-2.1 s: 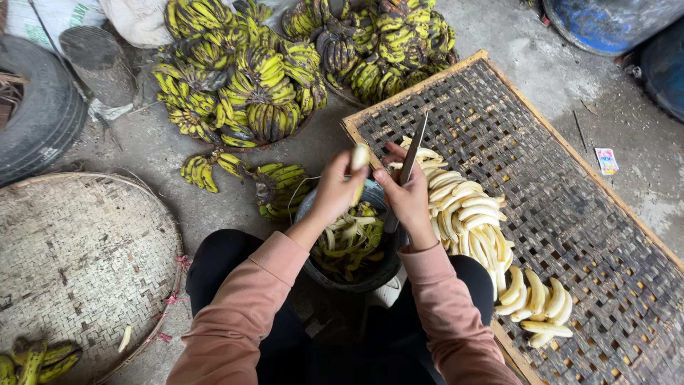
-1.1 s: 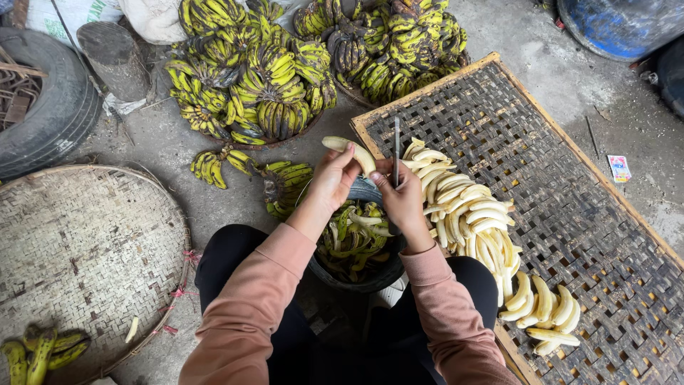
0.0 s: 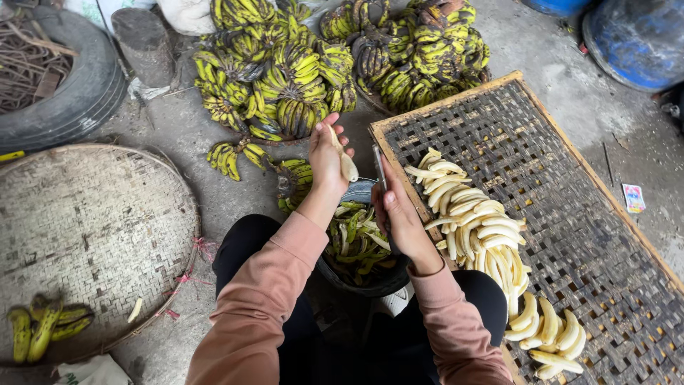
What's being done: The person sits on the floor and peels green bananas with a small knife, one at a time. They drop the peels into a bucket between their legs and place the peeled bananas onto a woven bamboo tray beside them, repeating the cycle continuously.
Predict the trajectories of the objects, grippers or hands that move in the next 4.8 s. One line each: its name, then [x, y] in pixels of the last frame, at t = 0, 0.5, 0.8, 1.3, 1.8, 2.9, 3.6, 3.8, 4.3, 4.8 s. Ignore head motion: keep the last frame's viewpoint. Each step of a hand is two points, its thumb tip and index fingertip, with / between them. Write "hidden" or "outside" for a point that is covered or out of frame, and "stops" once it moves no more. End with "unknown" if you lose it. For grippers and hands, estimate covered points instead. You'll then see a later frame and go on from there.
small steel knife: [381, 176] [360, 190] [360, 183] [417, 191] [461, 197] [510, 201] [414, 161] [402, 162] [411, 193] [396, 222]
small green banana: [342, 156] [347, 166] [349, 157] [373, 180] [407, 198] hidden hidden hidden hidden hidden
small green banana: hidden hidden hidden hidden hidden hidden [367, 137] [368, 144] [377, 169] [353, 152]
left hand: [322, 124]/[335, 116] [318, 116]/[334, 111] [328, 125]/[343, 123] [357, 147]/[368, 146] [428, 185]/[428, 177] [314, 186]/[310, 171] [375, 152]/[380, 130] [378, 165]/[386, 149] [377, 183]/[391, 167] [352, 153]/[356, 143]
right hand: [390, 196]/[383, 160] [368, 204]/[361, 173] [369, 198]/[364, 169] [370, 189]/[372, 159] [458, 203]/[478, 172] [504, 220]/[526, 206] [416, 181]/[429, 152] [406, 178]/[418, 148] [424, 173]/[399, 186] [392, 190]/[390, 189]

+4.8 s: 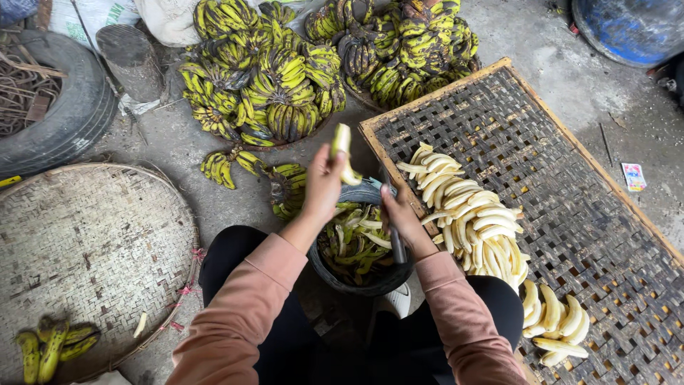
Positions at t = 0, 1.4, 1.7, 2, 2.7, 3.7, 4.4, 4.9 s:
small steel knife: [392, 219] [412, 182] [394, 177] [423, 182] [357, 188] [352, 175] [458, 181] [519, 184]
small green banana: [343, 153] [328, 151] [335, 153] [364, 144] [329, 157] [358, 179] [384, 179] hidden
left hand: [342, 153]/[346, 143] [315, 148]/[316, 145] [336, 146]/[319, 143] [365, 168]/[362, 147] [297, 127]/[312, 122] [334, 148]/[351, 147] [399, 160]/[405, 153] [433, 137]/[426, 118]
right hand: [385, 187]/[384, 187] [399, 172]/[395, 171] [375, 185]/[382, 168] [418, 166]/[415, 163] [370, 206]/[366, 175] [370, 201]/[367, 171] [403, 191]/[412, 159] [514, 203]/[550, 181]

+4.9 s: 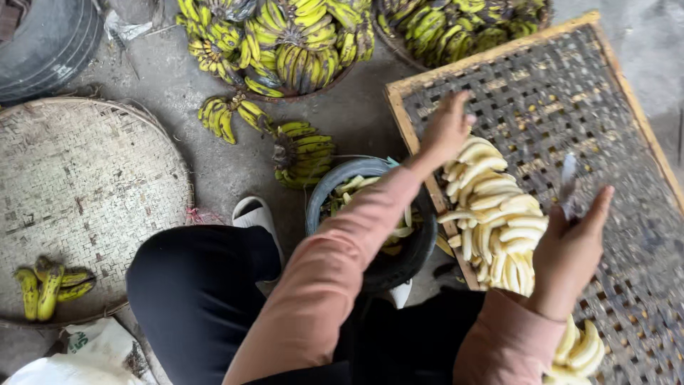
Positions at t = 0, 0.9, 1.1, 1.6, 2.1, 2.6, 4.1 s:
small steel knife: [568, 190] [521, 179] [490, 166] [432, 164] [424, 183] [427, 173] [454, 176]
small green banana: hidden [285, 133] [309, 89] [377, 145] [389, 172] [379, 141] [393, 155]
left hand: [473, 112]/[469, 87] [258, 117]/[283, 112] [325, 84]/[313, 77] [381, 164]/[404, 140] [385, 178]/[403, 159] [382, 151]/[385, 138] [385, 150]/[384, 131]
right hand: [555, 211]/[609, 195] [516, 200]/[548, 179] [486, 186]/[511, 157] [433, 187]/[440, 146] [442, 170]/[413, 172] [413, 169]/[417, 153] [421, 169]/[423, 155]

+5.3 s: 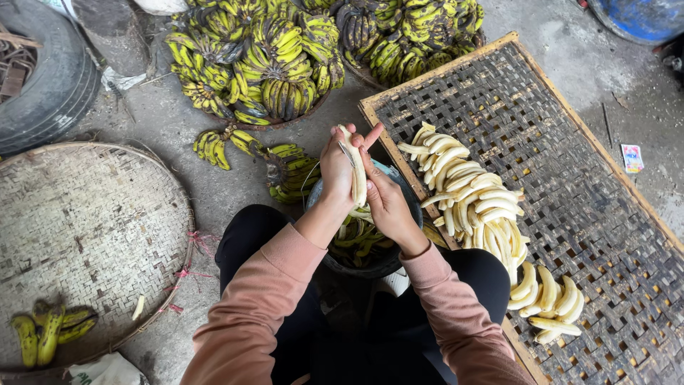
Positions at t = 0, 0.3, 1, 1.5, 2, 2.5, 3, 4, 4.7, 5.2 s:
small steel knife: [349, 158] [352, 144] [534, 171] [501, 170] [489, 166] [434, 161] [381, 159] [400, 175] [409, 163] [409, 163]
small green banana: [355, 166] [366, 179] hidden hidden hidden hidden hidden hidden hidden hidden
small green banana: hidden hidden hidden hidden [276, 165] [310, 104] [348, 170] [357, 153] [366, 161] [367, 148]
left hand: [334, 128]/[351, 131] [346, 140]/[365, 140] [472, 132]/[454, 103] [314, 177]/[304, 157] [266, 144]/[283, 144] [327, 110]/[302, 98] [361, 166]/[365, 146] [361, 152]/[358, 137] [356, 146]/[367, 134] [365, 140]/[371, 141]
right hand: [364, 183]/[362, 152] [368, 176]/[366, 147] [526, 194]/[569, 168] [497, 189]/[523, 170] [486, 185]/[514, 162] [425, 173]/[437, 144] [388, 182]/[390, 150] [385, 175]/[391, 156] [388, 170]/[392, 153] [393, 157]/[392, 160]

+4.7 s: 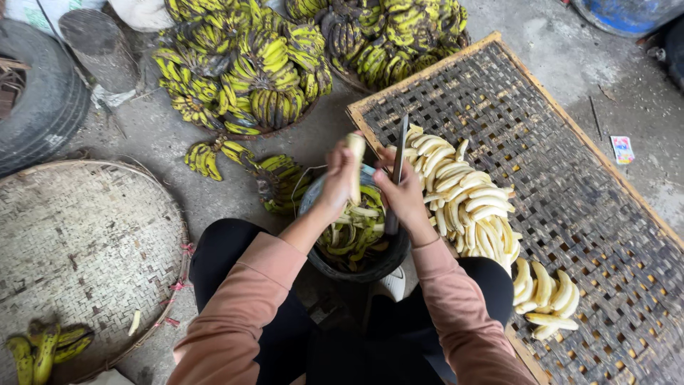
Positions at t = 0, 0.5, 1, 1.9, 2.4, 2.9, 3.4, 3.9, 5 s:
small steel knife: [398, 166] [397, 166] [415, 161] [337, 184] [338, 162] [415, 183] [495, 165] [463, 172] [382, 171]
small green banana: [355, 166] [356, 153] [382, 154] [329, 152] [348, 173] [381, 181] hidden hidden hidden
left hand: [344, 151]/[355, 139] [353, 145]/[360, 145] [376, 166]/[379, 152] [300, 122]/[316, 118] [329, 137]/[342, 139] [388, 156]/[395, 156] [426, 115]/[421, 105] [326, 186]/[315, 177] [357, 180]/[365, 161]
right hand: [377, 174]/[380, 156] [381, 161]/[381, 163] [399, 155]/[395, 151] [350, 202]/[345, 168] [356, 186]/[353, 157] [406, 182]/[408, 147] [488, 185]/[524, 158] [462, 191]/[487, 162] [386, 172]/[379, 159]

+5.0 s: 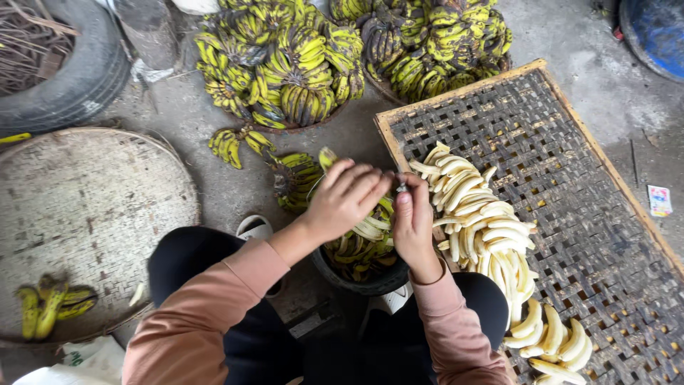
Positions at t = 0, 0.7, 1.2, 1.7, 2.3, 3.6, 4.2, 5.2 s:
small steel knife: [402, 186] [419, 177] [407, 230] [421, 165] [398, 186] [458, 184] [361, 208] hidden
small green banana: [344, 173] [380, 171] [327, 143] [387, 167] [364, 164] hidden [348, 155] [364, 190]
left hand: [374, 191]/[386, 174] [378, 180]/[377, 160] [315, 131]/[317, 119] [392, 176]/[387, 161] [374, 163]/[363, 148] [363, 207]/[382, 177] [328, 129]/[334, 114] [355, 149]/[368, 151]
right hand: [406, 188]/[400, 174] [392, 178]/[400, 162] [407, 205]/[402, 201] [405, 163]/[398, 162] [376, 187]/[386, 173] [427, 192]/[440, 186] [363, 225]/[371, 188] [369, 203]/[373, 174]

